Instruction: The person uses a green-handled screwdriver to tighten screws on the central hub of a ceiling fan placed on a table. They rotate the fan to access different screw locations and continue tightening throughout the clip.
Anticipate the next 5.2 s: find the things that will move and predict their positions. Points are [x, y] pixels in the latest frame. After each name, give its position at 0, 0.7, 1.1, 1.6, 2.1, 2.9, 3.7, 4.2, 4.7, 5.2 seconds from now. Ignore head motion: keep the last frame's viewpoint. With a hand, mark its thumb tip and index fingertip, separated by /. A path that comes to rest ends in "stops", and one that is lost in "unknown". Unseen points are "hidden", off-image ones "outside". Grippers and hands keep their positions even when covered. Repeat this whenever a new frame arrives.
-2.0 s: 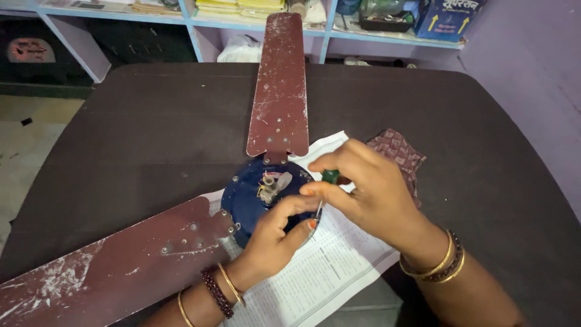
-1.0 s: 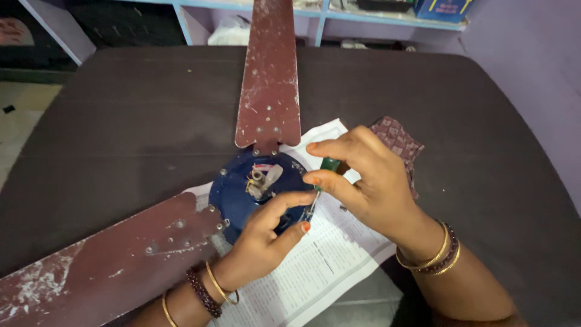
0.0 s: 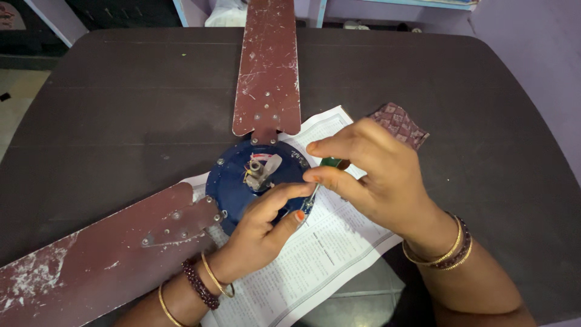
green-handled screwdriver: [323, 174] [322, 177] [323, 173] [324, 168] [323, 168] [316, 169] [323, 178] [315, 184] stops
left hand: [303, 215]/[311, 188] [295, 211]/[309, 189] [294, 209]/[309, 187] [299, 211]/[309, 190] [302, 217]/[307, 190] [299, 216]/[304, 190] [298, 212]/[309, 191] [304, 209]/[304, 201] [293, 218]/[308, 198] [290, 244]/[308, 200]
right hand: [311, 177]/[315, 149] [332, 176]/[316, 146] [334, 172]/[320, 144] [320, 179]/[319, 143] [309, 179]/[308, 138] [305, 180]/[301, 148] [336, 180]/[313, 146] [320, 185]/[307, 159] [329, 184]/[312, 153] [327, 185]/[313, 158]

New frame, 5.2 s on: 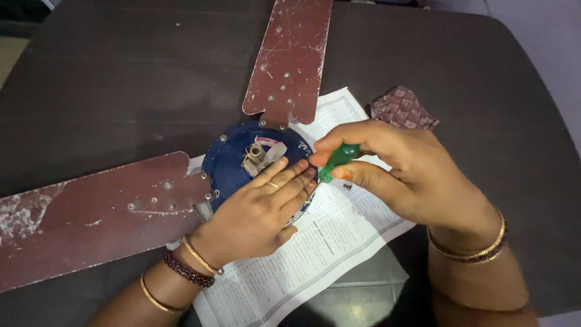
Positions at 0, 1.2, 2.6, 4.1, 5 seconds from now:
green-handled screwdriver: [329, 171] [334, 162] [338, 153] [334, 161] [331, 164]
left hand: [292, 230]/[313, 186] [302, 218]/[316, 177] [306, 216]/[315, 173] [307, 213]/[312, 178] [308, 213]/[312, 178]
right hand: [340, 172]/[326, 142] [337, 169]/[323, 136] [323, 164]/[344, 132] [330, 174]/[329, 146] [333, 177]/[326, 155]

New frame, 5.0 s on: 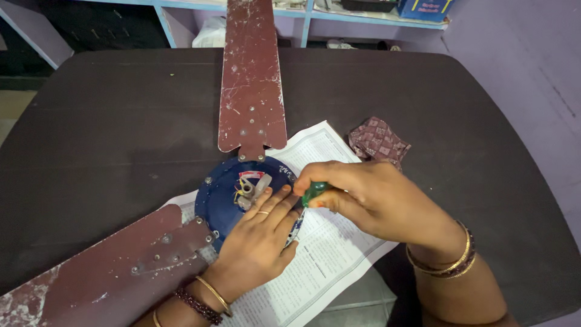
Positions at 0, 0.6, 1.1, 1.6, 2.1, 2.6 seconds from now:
green-handled screwdriver: [309, 196] [306, 182] [388, 143] [361, 210] [353, 215] [343, 223]
left hand: [297, 244]/[297, 209] [294, 246]/[295, 210] [298, 246]/[299, 212] [302, 256]/[305, 220] [285, 253]/[289, 211] [276, 253]/[293, 213]
right hand: [311, 208]/[304, 189] [298, 198]/[305, 172] [366, 161]/[373, 130] [346, 222]/[343, 200] [346, 224]/[346, 211] [337, 231]/[339, 222]

